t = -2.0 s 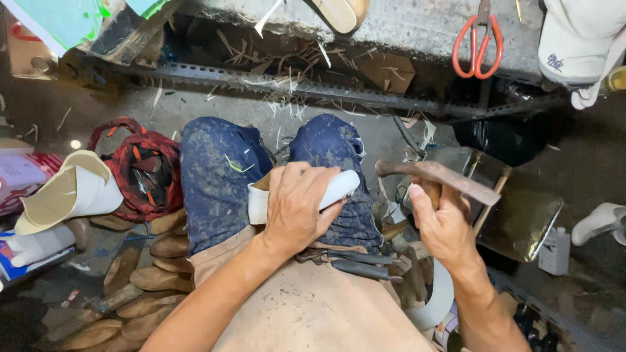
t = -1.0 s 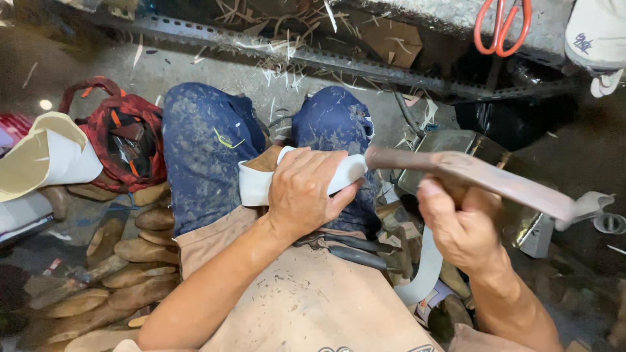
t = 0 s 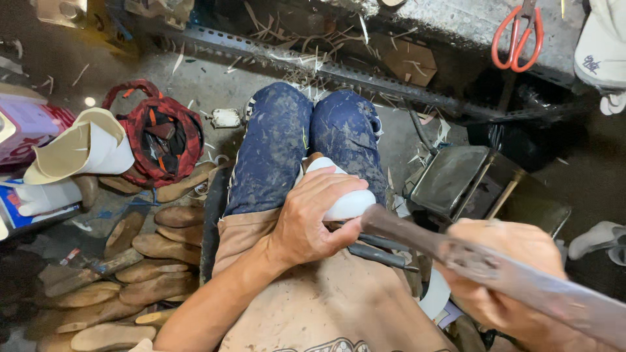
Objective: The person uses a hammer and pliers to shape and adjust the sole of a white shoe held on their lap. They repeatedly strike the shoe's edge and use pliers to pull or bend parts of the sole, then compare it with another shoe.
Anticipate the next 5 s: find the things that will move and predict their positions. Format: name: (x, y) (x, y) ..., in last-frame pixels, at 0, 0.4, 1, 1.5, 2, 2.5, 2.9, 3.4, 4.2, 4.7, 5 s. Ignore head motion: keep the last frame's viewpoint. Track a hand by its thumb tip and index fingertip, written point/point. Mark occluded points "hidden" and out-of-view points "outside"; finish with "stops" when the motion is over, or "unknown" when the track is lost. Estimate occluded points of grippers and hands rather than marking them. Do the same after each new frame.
white shoe on a wooden last: (338, 193) (322, 188) (320, 188) (309, 188) (319, 149) (319, 149) (306, 154) (284, 137) (301, 144) (317, 157) (318, 158)
wooden-handled hammer: (484, 274) (432, 228) (457, 202) (449, 184) (465, 166) (442, 120) outside (487, 15) stops
left hand: (362, 217)/(362, 187) (341, 212)/(346, 186) (334, 211)/(337, 183) (387, 253)/(367, 199) (313, 169)/(299, 142) (315, 168)/(299, 142) (317, 196)/(309, 189) (257, 119)/(289, 101) (276, 124)/(279, 104) (381, 198)/(379, 161) (381, 191)/(377, 149)
right hand: (439, 255)/(442, 260) (402, 229)/(397, 215) (417, 204)/(410, 216) (430, 180)/(425, 199) (432, 161)/(424, 194) (415, 120)/(416, 132) (463, 9)/outside (394, 151)/(392, 129) (341, 218)/(356, 171) (384, 186)/(379, 159) (379, 183)/(379, 152)

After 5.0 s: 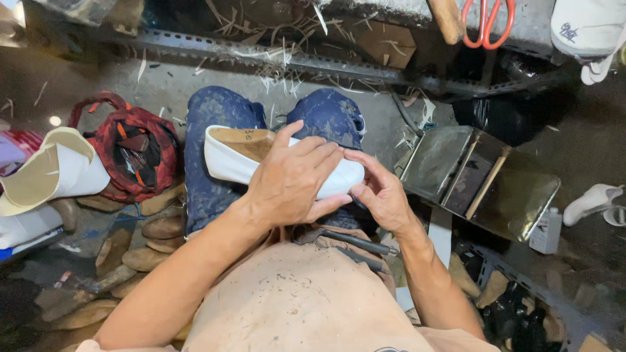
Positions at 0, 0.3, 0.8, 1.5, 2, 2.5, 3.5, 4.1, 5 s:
white shoe on a wooden last: (284, 163) (285, 152) (282, 155) (299, 173) (296, 176) (296, 177) (255, 180) (269, 152) (273, 176)
wooden-handled hammer: (443, 16) (443, 16) (443, 16) (443, 16) (451, 36) (395, 158) outside (430, 10) (430, 10)
dark metal pliers: (350, 245) (350, 245) (350, 245) (350, 245) (350, 245) (350, 245) (350, 245) (385, 233) (367, 202)
left hand: (350, 194)/(343, 149) (353, 180)/(346, 142) (350, 174)/(345, 137) (302, 213)/(283, 146) (301, 210)/(267, 161) (299, 208)/(270, 159) (215, 165)/(255, 137) (231, 136)/(276, 121) (241, 147)/(275, 131)
right hand: (351, 182)/(350, 148) (350, 177)/(351, 146) (350, 173)/(350, 151) (432, 18)/outside (436, 35)/(438, 8) (378, 160)/(372, 152) (408, 17)/outside (396, 224)/(369, 217) (354, 205)/(347, 204)

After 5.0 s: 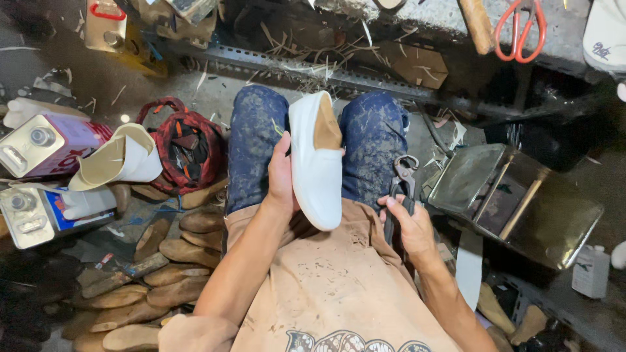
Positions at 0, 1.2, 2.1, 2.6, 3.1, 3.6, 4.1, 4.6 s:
white shoe on a wooden last: (317, 161) (334, 175) (366, 171) (353, 136) (329, 162) (335, 174) (336, 155) (323, 192)
dark metal pliers: (401, 194) (396, 136) (420, 228) (399, 191) (400, 170) (390, 136) (415, 153) (389, 164)
left hand: (293, 132)/(322, 123) (328, 115)/(325, 127) (364, 197)/(377, 136) (366, 160)/(357, 94) (335, 131)/(324, 92) (335, 156)/(328, 130) (345, 187)/(317, 111) (347, 222)/(297, 165)
right hand: (387, 200)/(380, 201) (366, 162)/(371, 153) (424, 250)/(408, 241) (401, 214)/(397, 220) (387, 186)/(382, 178) (366, 156)/(375, 144) (401, 156)/(391, 150) (379, 167)/(375, 159)

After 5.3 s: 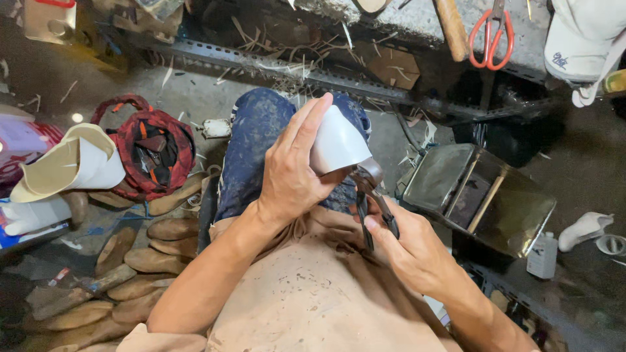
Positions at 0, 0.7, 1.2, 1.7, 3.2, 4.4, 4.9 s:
white shoe on a wooden last: (335, 145) (314, 127) (313, 149) (311, 137) (339, 145) (318, 152) (319, 153)
dark metal pliers: (372, 198) (352, 176) (344, 190) (340, 192) (370, 233) stops
white shoe on a yellowish last: hidden hidden hidden hidden (463, 218) (441, 225) (481, 171)
left hand: (355, 163)/(327, 101) (326, 155)/(303, 87) (315, 181)/(294, 103) (321, 149)/(299, 92) (385, 175)/(395, 127) (364, 194)/(380, 134) (368, 168)/(364, 160)
right hand: (370, 220)/(359, 217) (340, 189)/(336, 197) (336, 202)/(337, 214) (346, 220)/(355, 222) (502, 217)/(436, 194) (450, 229)/(439, 209) (467, 182)/(441, 170)

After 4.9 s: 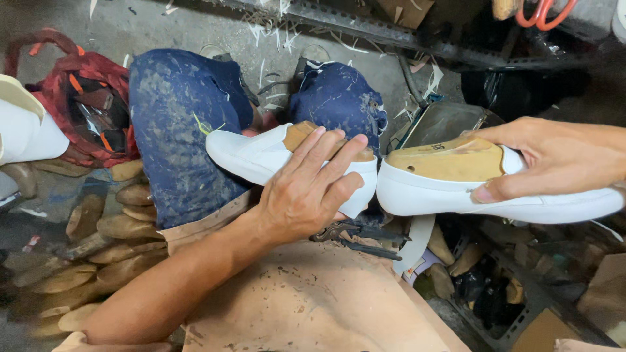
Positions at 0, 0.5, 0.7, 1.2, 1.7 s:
white shoe on a wooden last: (291, 164) (290, 153) (291, 151) (291, 154) (285, 165)
white shoe on a yellowish last: (499, 184) (446, 218) (428, 234) (438, 231) (502, 179)
left hand: (356, 187)/(352, 177) (351, 188)/(360, 150) (354, 187)/(365, 147) (358, 182)/(360, 152) (347, 186)/(345, 177)
right hand: (478, 199)/(448, 171) (454, 233)/(440, 191) (438, 244)/(430, 207) (449, 241)/(439, 204) (479, 199)/(451, 167)

